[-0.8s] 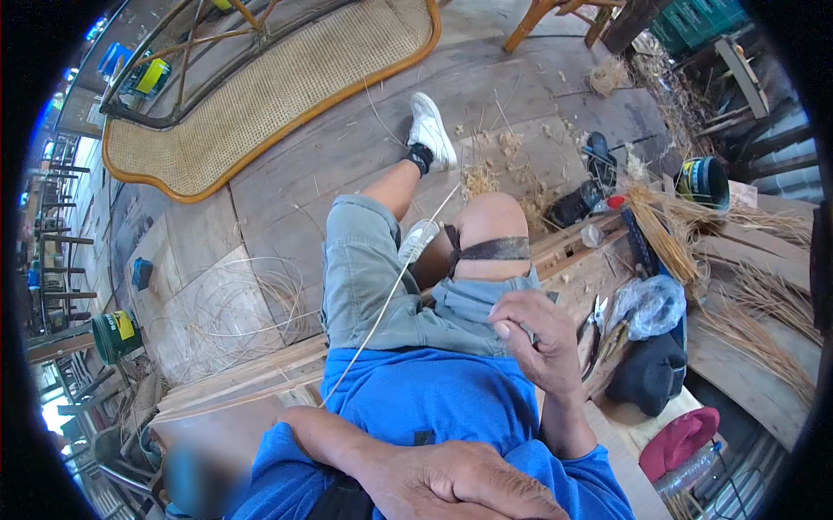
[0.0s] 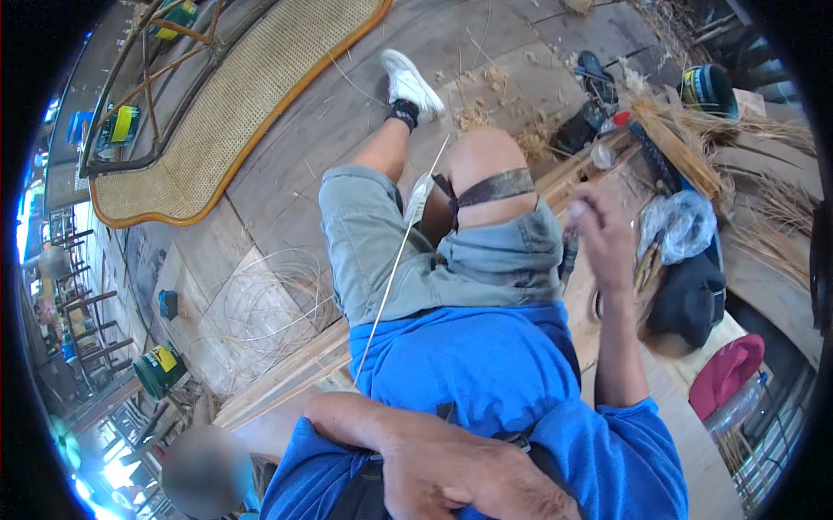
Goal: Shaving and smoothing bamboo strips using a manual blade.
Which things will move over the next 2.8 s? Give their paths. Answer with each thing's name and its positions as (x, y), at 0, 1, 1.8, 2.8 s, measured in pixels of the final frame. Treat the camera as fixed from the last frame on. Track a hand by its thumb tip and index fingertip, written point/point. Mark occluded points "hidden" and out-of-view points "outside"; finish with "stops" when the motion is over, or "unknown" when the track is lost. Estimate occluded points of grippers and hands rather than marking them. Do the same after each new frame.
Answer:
thin bamboo strip: (397, 257) (402, 206) (496, 192) (476, 220)
black-handled knife: (569, 252) (552, 252) (490, 247) (512, 259)
left hand: outside (394, 220)/(386, 220) (411, 292)/(413, 292) (427, 291)/(432, 296)
right hand: (575, 209)/(571, 200) (546, 215)/(529, 208) (469, 226)/(472, 229) (480, 227)/(486, 233)

